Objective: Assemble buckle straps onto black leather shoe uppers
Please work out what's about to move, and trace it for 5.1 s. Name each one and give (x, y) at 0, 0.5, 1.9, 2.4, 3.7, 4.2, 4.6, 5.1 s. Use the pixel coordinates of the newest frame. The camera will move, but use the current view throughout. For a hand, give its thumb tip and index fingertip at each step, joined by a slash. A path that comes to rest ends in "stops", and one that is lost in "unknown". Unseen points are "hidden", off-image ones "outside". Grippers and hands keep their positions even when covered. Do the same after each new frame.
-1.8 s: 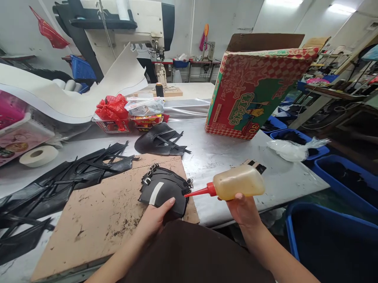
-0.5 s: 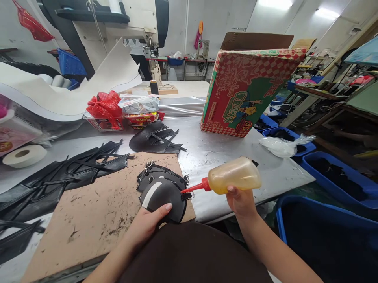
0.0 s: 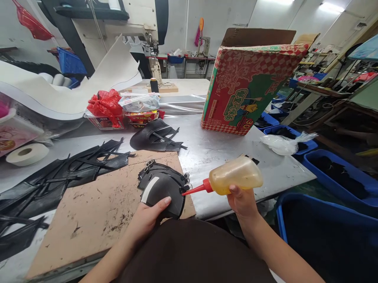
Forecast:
glue squeeze bottle with red nozzle: (233, 176) (234, 187) (244, 159) (244, 161) (259, 188) (259, 189) (277, 163) (264, 172)
black leather shoe piece with buckles: (162, 195) (162, 191) (163, 200) (164, 199) (167, 188) (170, 183) (195, 157) (204, 152)
left hand: (172, 195)/(170, 196) (171, 193)/(173, 194) (174, 192)/(181, 186) (177, 190)/(184, 184) (180, 175)/(183, 168) (184, 169)/(185, 161) (201, 140)/(200, 140) (181, 181)/(174, 186)
right hand: (228, 184)/(225, 172) (233, 194)/(225, 181) (237, 174)/(232, 154) (238, 171)/(232, 156) (247, 201)/(263, 177) (242, 202)/(253, 178) (294, 164)/(269, 154) (275, 172)/(258, 167)

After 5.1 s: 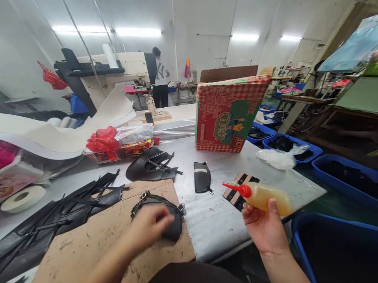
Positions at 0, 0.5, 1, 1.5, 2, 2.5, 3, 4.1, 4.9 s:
glue squeeze bottle with red nozzle: (264, 199) (181, 189) (209, 195) (223, 204) (223, 202) (227, 208) (235, 223) (246, 188) (242, 194)
black leather shoe piece with buckles: (167, 221) (167, 221) (147, 233) (152, 235) (154, 236) (152, 234) (151, 233) (156, 245) (157, 239)
left hand: (176, 217)/(170, 223) (160, 239)/(155, 239) (153, 230)/(154, 224) (155, 235)/(156, 215) (157, 239)/(157, 216) (155, 236)/(157, 219) (157, 235)/(158, 223) (148, 246)/(169, 216) (150, 241)/(167, 211)
right hand: (273, 199)/(258, 192) (189, 186)/(181, 186) (208, 200)/(203, 189) (218, 214)/(218, 198) (219, 212)/(218, 197) (223, 217)/(221, 203) (231, 238)/(225, 218) (237, 204)/(238, 182) (239, 204)/(235, 182)

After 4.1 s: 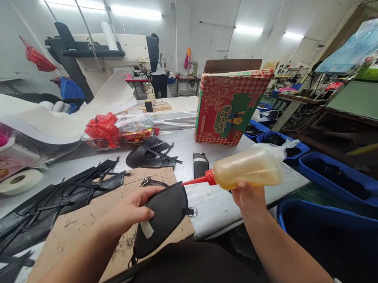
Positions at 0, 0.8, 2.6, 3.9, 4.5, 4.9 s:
glue squeeze bottle with red nozzle: (245, 168) (241, 175) hidden (236, 187) (239, 190) (241, 190)
black leather shoe piece with buckles: (162, 217) (163, 213) (186, 175) (203, 165) stops
black leather shoe piece with buckles: hidden hidden (167, 211) (164, 206) (161, 222) (165, 232)
left hand: (155, 217)/(173, 194) (156, 213)/(171, 190) (185, 167)/(181, 160) (164, 204)/(164, 201) (172, 204)/(167, 211) (175, 209)/(174, 216)

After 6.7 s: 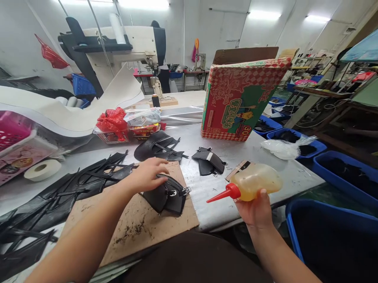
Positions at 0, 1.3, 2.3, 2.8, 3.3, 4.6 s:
glue squeeze bottle with red nozzle: (254, 182) (262, 173) (256, 178) (266, 193) (257, 196) (294, 184)
black leather shoe piece with buckles: (158, 193) (165, 215) (168, 207) (168, 204) (172, 195) (214, 170)
left hand: (164, 177)/(164, 179) (178, 195)/(178, 193) (174, 187)/(172, 183) (173, 184)/(172, 178) (175, 173)/(174, 169) (174, 182)/(174, 176)
right hand: (263, 188)/(251, 174) (251, 188)/(255, 164) (254, 188)/(251, 167) (252, 210)/(260, 182) (253, 205)/(248, 179) (306, 187)/(280, 175)

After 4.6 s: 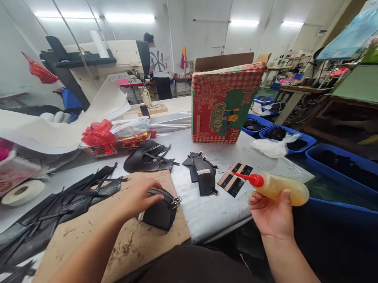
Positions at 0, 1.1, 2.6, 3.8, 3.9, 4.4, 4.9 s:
glue squeeze bottle with red nozzle: (280, 189) (234, 193) (240, 203) (244, 192) (243, 191) (231, 188) (236, 190)
black leather shoe piece with buckles: (158, 211) (150, 230) (149, 235) (142, 217) (140, 212) (137, 209) (148, 237)
left hand: (162, 196)/(162, 188) (161, 204)/(160, 210) (160, 207)/(157, 215) (156, 204)/(154, 206) (149, 195)/(148, 196) (141, 190)/(137, 182) (160, 214)/(165, 195)
right hand: (290, 191)/(267, 179) (230, 210)/(230, 186) (236, 220)/(238, 198) (254, 198)/(242, 183) (252, 197)/(239, 183) (239, 193)/(227, 177) (230, 206)/(228, 182)

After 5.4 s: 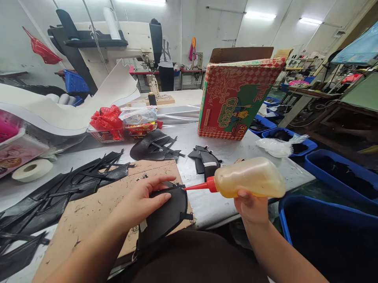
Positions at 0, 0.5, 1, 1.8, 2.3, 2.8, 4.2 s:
glue squeeze bottle with red nozzle: (246, 178) (248, 180) (247, 183) (258, 204) (256, 210) (259, 201) (276, 177)
black leather shoe piece with buckles: (163, 215) (165, 214) (165, 209) (164, 202) (163, 200) (165, 203) (205, 174)
left hand: (171, 196)/(175, 179) (177, 195)/(177, 179) (172, 187)/(171, 175) (171, 179)/(167, 170) (169, 178)/(166, 169) (173, 180)/(169, 171) (163, 200)/(169, 180)
right hand: (239, 189)/(239, 175) (242, 190)/(245, 174) (246, 194)/(246, 174) (229, 223)/(226, 201) (226, 226)/(235, 202) (240, 215)/(246, 193) (277, 178)/(269, 169)

